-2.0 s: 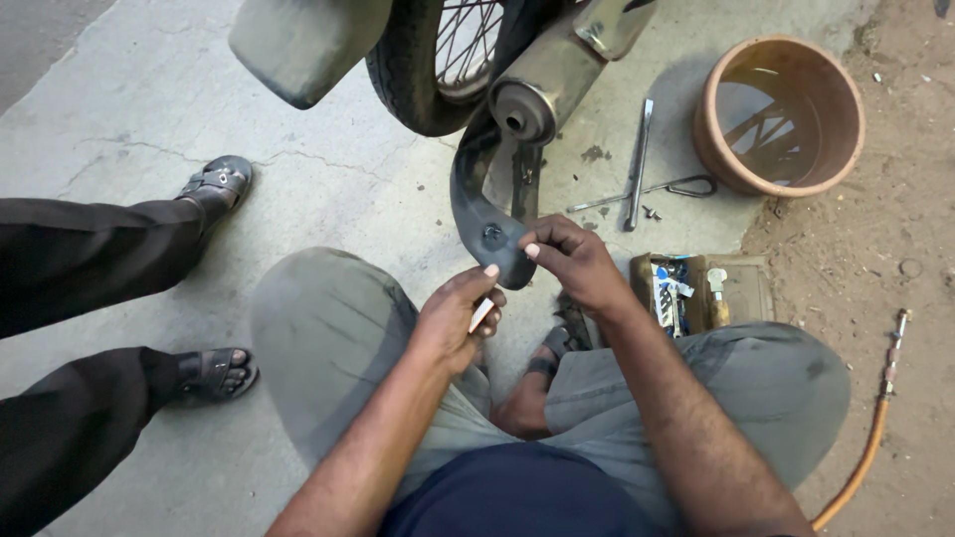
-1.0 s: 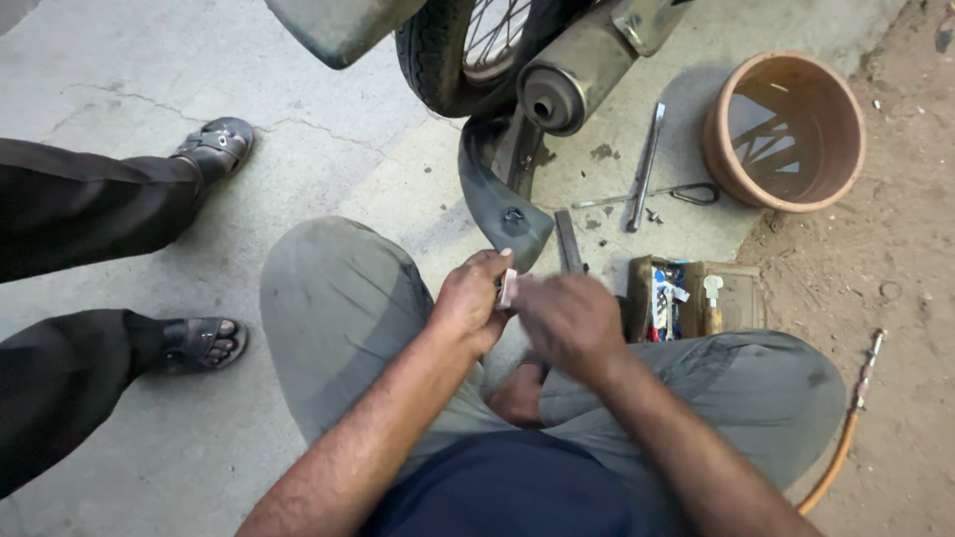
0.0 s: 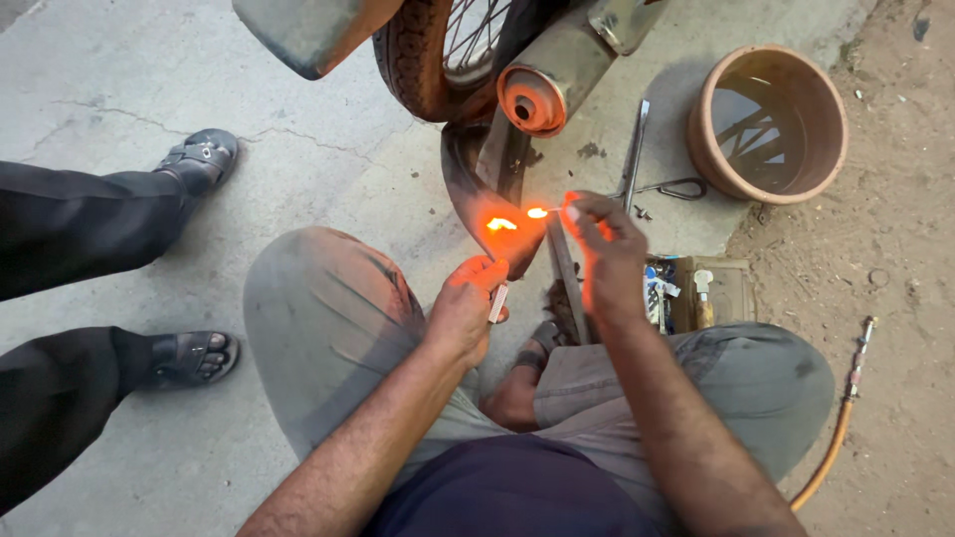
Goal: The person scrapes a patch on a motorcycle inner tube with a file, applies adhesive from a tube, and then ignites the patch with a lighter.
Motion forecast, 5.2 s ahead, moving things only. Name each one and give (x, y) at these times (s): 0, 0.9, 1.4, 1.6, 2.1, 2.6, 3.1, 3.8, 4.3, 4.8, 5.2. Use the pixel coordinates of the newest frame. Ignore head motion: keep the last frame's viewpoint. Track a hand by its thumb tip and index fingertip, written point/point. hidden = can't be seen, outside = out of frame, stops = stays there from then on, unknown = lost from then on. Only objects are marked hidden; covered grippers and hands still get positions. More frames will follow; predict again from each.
left hand: (499, 257)/(506, 263) (491, 264)/(492, 272) (487, 261)/(495, 266) (488, 261)/(493, 266) (473, 267)/(476, 259) (482, 278)/(487, 271) (452, 220)/(482, 221) (460, 217)/(490, 218) (463, 215)/(494, 213) (456, 214)/(486, 214) (457, 215)/(486, 207)
right hand: (570, 213)/(574, 201) (625, 205)/(623, 191) (498, 331)/(488, 310) (503, 334)/(493, 316) (668, 267)/(686, 258) (532, 277)/(511, 250) (530, 272)/(517, 249) (538, 275)/(531, 253) (543, 272)/(541, 258) stops

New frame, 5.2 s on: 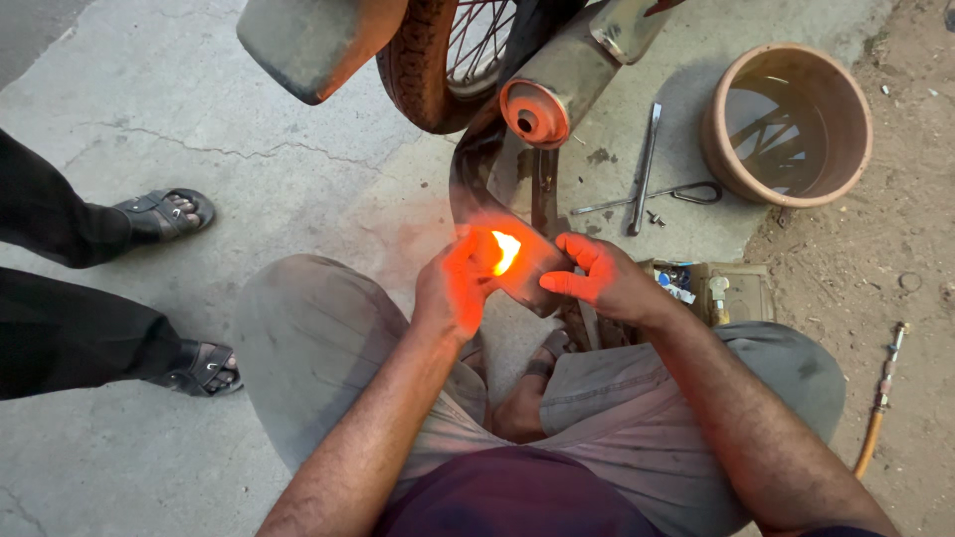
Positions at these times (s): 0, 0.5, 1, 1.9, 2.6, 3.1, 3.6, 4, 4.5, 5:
left hand: (463, 227)/(493, 218) (464, 224)/(495, 218) (465, 224)/(494, 219) (458, 221)/(490, 218) (465, 216)/(493, 205) (462, 206)/(493, 203) (464, 204)/(496, 201) (461, 207)/(494, 208) (478, 216)/(497, 204) (464, 209)/(494, 207)
right hand: (547, 283)/(549, 269) (546, 280)/(544, 269) (545, 280)/(549, 271) (534, 281)/(532, 268) (527, 274)/(524, 261) stops

